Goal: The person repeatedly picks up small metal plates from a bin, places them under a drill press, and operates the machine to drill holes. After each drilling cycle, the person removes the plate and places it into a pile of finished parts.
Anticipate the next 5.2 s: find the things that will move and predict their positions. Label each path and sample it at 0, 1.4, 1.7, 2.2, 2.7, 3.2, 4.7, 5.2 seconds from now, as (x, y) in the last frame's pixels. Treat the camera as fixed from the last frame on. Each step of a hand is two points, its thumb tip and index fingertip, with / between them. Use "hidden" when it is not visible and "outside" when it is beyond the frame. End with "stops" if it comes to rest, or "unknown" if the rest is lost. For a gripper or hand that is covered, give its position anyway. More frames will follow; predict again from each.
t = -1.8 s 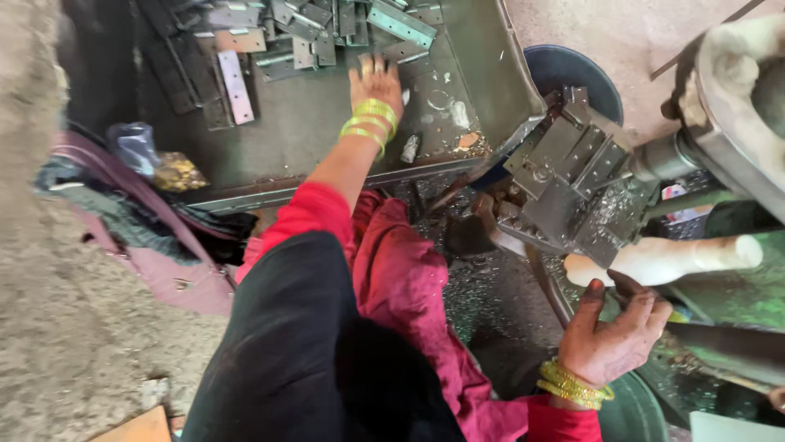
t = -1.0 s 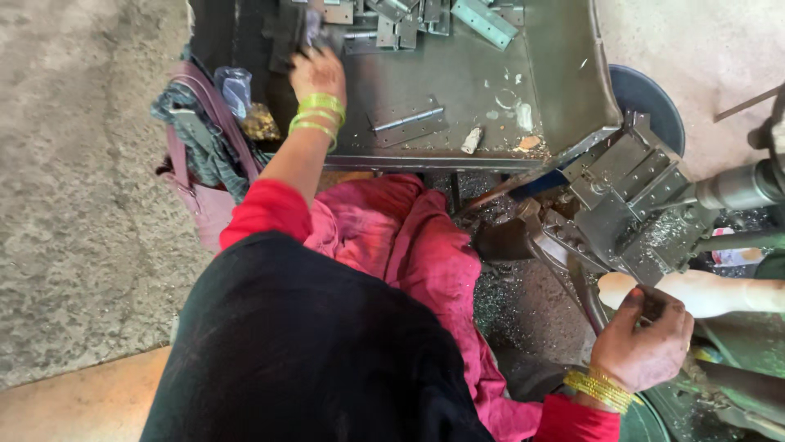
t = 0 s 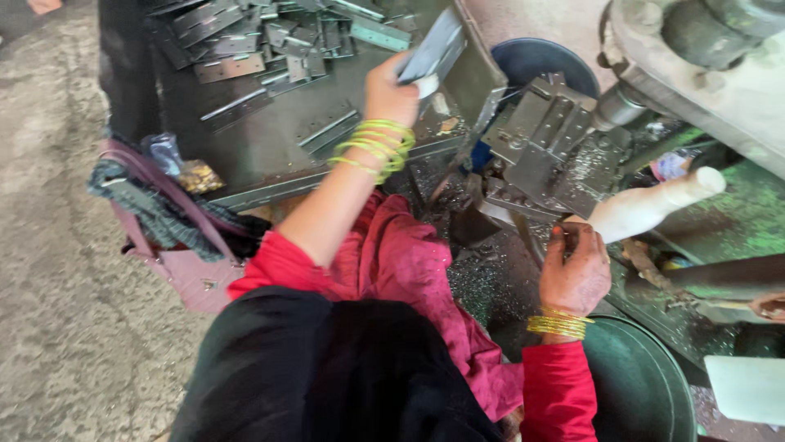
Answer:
shiny steel hinge: (432, 49) (539, 154) (543, 149) (551, 144) (560, 130) (553, 124) (542, 150) (555, 143)
bent metal drill press lever: (531, 242) (501, 274) (499, 272) (502, 269) (504, 272) (508, 265) (499, 274) (500, 272)
left hand: (424, 84)/(426, 52) (524, 188)/(517, 182) (519, 187)/(514, 179) (524, 167)/(533, 148) (526, 162)/(520, 157) (531, 165)/(540, 145) (510, 188)/(507, 181) (520, 173)/(518, 169)
right hand: (556, 229)/(565, 229) (489, 291)/(503, 289) (488, 291)/(501, 298) (488, 292)/(503, 297) (493, 296)/(507, 299) (502, 282)/(536, 275) (490, 294)/(503, 297) (491, 289)/(507, 290)

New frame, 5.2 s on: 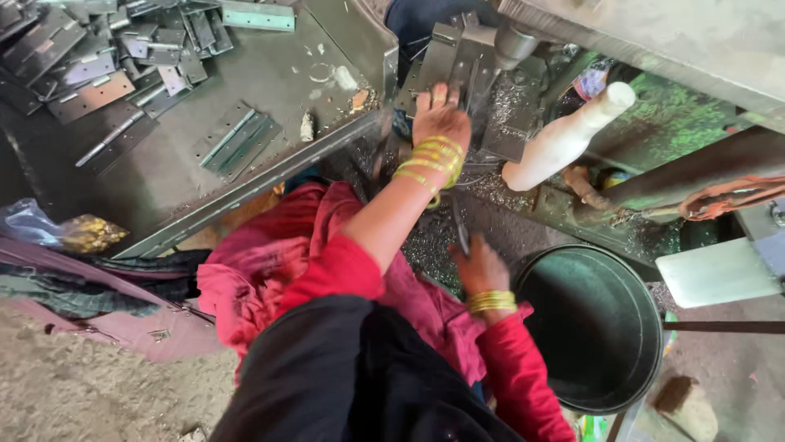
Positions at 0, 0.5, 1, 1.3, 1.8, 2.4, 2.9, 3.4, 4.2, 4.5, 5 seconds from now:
shiny steel hinge: (476, 88) (475, 71) hidden hidden hidden hidden hidden hidden hidden hidden hidden
dark steel hinge: (233, 139) (233, 139) (233, 139) (247, 126) (242, 107) (462, 109) (463, 110) (468, 97) (468, 60) (470, 61) (466, 90)
bent metal drill press lever: (460, 230) (464, 230) (470, 223) (475, 217) (475, 217) (467, 219) (452, 237) (456, 238) (456, 239) (457, 232) (464, 213)
left hand: (452, 128)/(449, 124) (455, 107)/(447, 96) (450, 102)/(442, 84) (276, 135)/(235, 118) (236, 123)/(234, 107) (461, 158)/(473, 118) (448, 146)/(441, 145) (444, 135)/(442, 124) (468, 97)/(459, 89) (468, 92)/(458, 87) (446, 160)/(448, 129)
right hand: (456, 248)/(471, 245) (459, 250)/(477, 242) (469, 247)/(487, 230) (498, 202)/(511, 183) (490, 208)/(501, 190) (473, 220)/(488, 200) (445, 256)/(457, 255) (451, 253)/(466, 251) (447, 254)/(460, 251) (450, 257)/(457, 255) (477, 211)/(499, 191)

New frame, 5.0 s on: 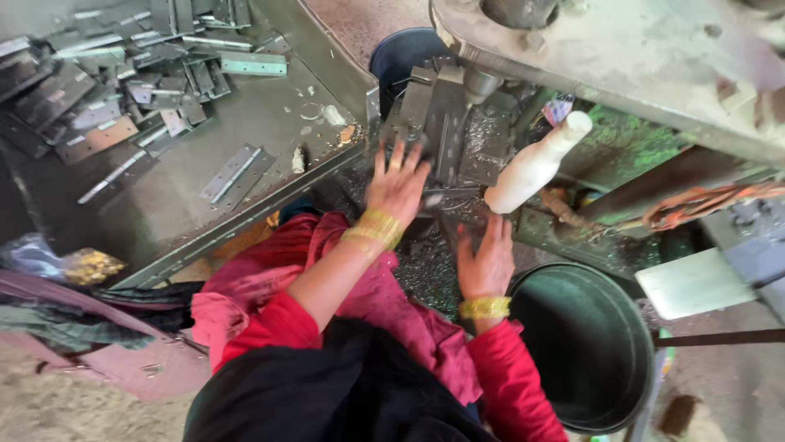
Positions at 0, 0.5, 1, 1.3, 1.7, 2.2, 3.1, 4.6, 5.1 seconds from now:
dark steel hinge: (446, 123) (446, 115) (447, 125) (446, 134) (448, 125) (447, 119) (451, 95) hidden hidden
grey steel hinge: (237, 176) (237, 176) (237, 176) (237, 176) (237, 176) (237, 176) (237, 176) (413, 144) (438, 130)
bent metal drill press lever: (450, 236) (462, 238) (452, 238) (451, 238) (445, 259) (444, 260) (443, 266) (454, 233) (450, 251)
left hand: (431, 187)/(432, 159) (463, 154)/(461, 158) (447, 168)/(442, 167) (436, 168)/(433, 163) (437, 158)/(433, 153) (438, 152)/(434, 153) (448, 129)/(441, 124) (406, 149)/(409, 146) (437, 161)/(431, 153)
right hand: (463, 234)/(483, 214) (471, 220)/(483, 205) (445, 246)/(463, 224) (442, 251)/(459, 230) (435, 280)/(451, 280) (436, 276)/(450, 278) (435, 283)/(447, 281) (469, 231)/(476, 220) (449, 268)/(462, 261)

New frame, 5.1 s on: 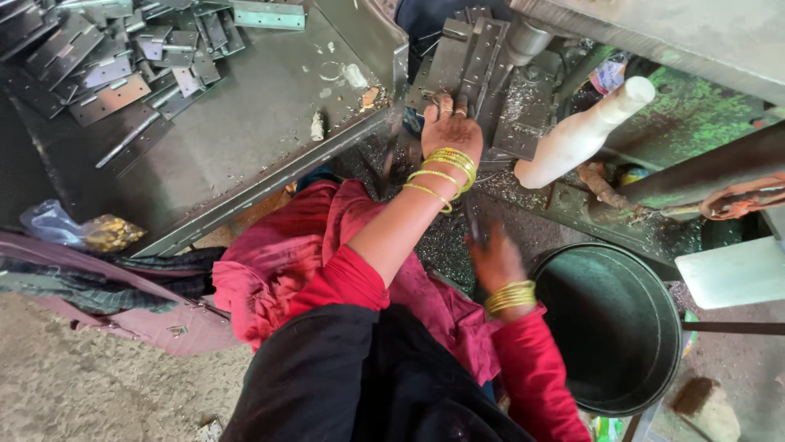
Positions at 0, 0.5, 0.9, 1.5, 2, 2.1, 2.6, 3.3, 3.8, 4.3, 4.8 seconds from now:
grey steel hinge: (472, 96) (473, 95) (481, 85) (483, 72) (481, 55) (479, 53) (490, 63) (474, 97) (482, 89) (487, 76) (481, 52)
bent metal drill press lever: (472, 225) (467, 229) (469, 226) (464, 237) (462, 238) (468, 236) (479, 213) (465, 229) stops
left hand: (465, 129)/(459, 119) (459, 136)/(457, 123) (464, 127)/(458, 123) (470, 115)/(466, 107) (473, 101)/(470, 94) (467, 108)/(468, 93) (481, 112)/(488, 96) (463, 136)/(459, 124) (460, 125)/(456, 119) (468, 100)/(457, 78) (480, 87)/(466, 63)
right hand: (470, 242)/(484, 235) (464, 250)/(476, 250) (463, 249)/(478, 247) (455, 251)/(470, 254) (447, 261)/(464, 261) (458, 255)/(480, 246) (492, 196)/(512, 179) (462, 243)/(475, 236) (459, 249)/(470, 246) (452, 255)/(468, 254) (458, 253)/(472, 254)

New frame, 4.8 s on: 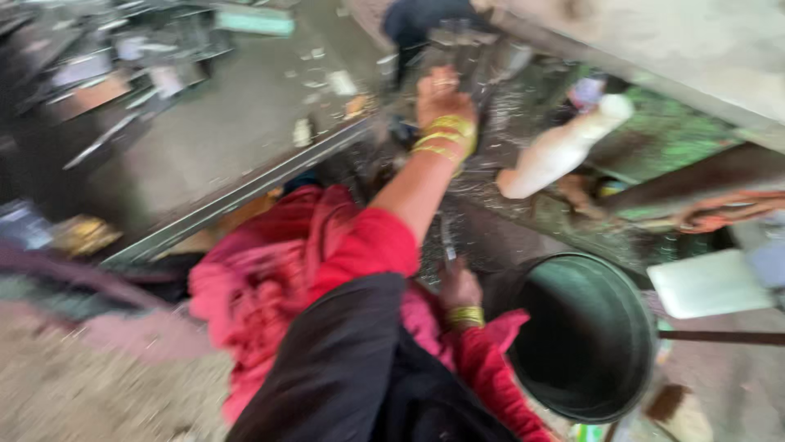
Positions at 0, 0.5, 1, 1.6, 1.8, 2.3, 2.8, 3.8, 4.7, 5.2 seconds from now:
dark steel hinge with shiny pin: (104, 142) (104, 142) (199, 155) (443, 124) (458, 134) (460, 116) (453, 110) (464, 110) stops
bent metal drill press lever: (446, 241) (481, 200) (481, 200) (467, 219) (471, 228) (450, 248) (451, 242) (458, 229) (450, 233) (444, 242)
left hand: (466, 98)/(452, 74) (273, 139)/(262, 130) (228, 156)/(188, 141) (424, 124)/(425, 120) (462, 165)/(453, 157) (455, 137)/(451, 123) (448, 143)/(445, 130) (455, 130)/(459, 105) (435, 130)/(431, 113) (438, 138)/(438, 128)
right hand: (442, 261)/(456, 261) (503, 205)/(507, 196) (519, 197)/(517, 194) (479, 225)/(486, 220) (471, 243)/(482, 223) (442, 261)/(457, 260) (443, 256)/(456, 257) (453, 248)/(470, 249) (443, 254)/(460, 255) (435, 259)/(451, 261)

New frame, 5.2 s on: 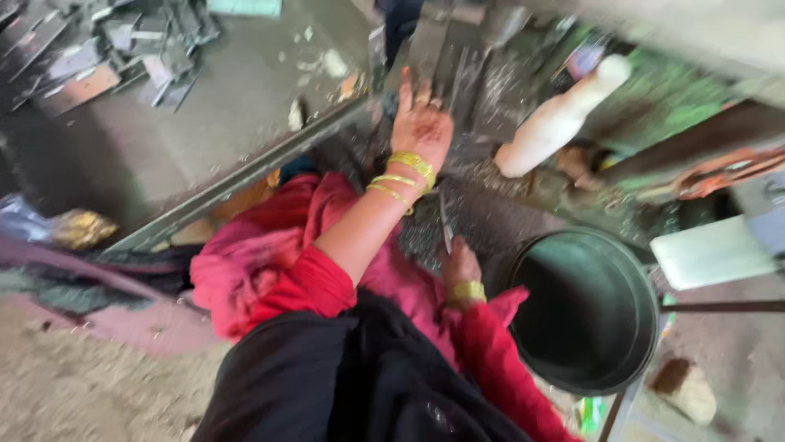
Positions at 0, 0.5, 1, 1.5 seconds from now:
dark steel hinge with shiny pin: (457, 83) (463, 64) (464, 47) (459, 56)
bent metal drill press lever: (445, 226) (452, 223) (454, 218) (456, 208)
left hand: (434, 117)/(434, 108) (442, 102)/(448, 82) (450, 87)/(450, 73) (453, 104)/(447, 85)
right hand: (437, 243)/(453, 244) (443, 245)/(458, 245) (449, 236)/(465, 238) (456, 222)/(487, 203)

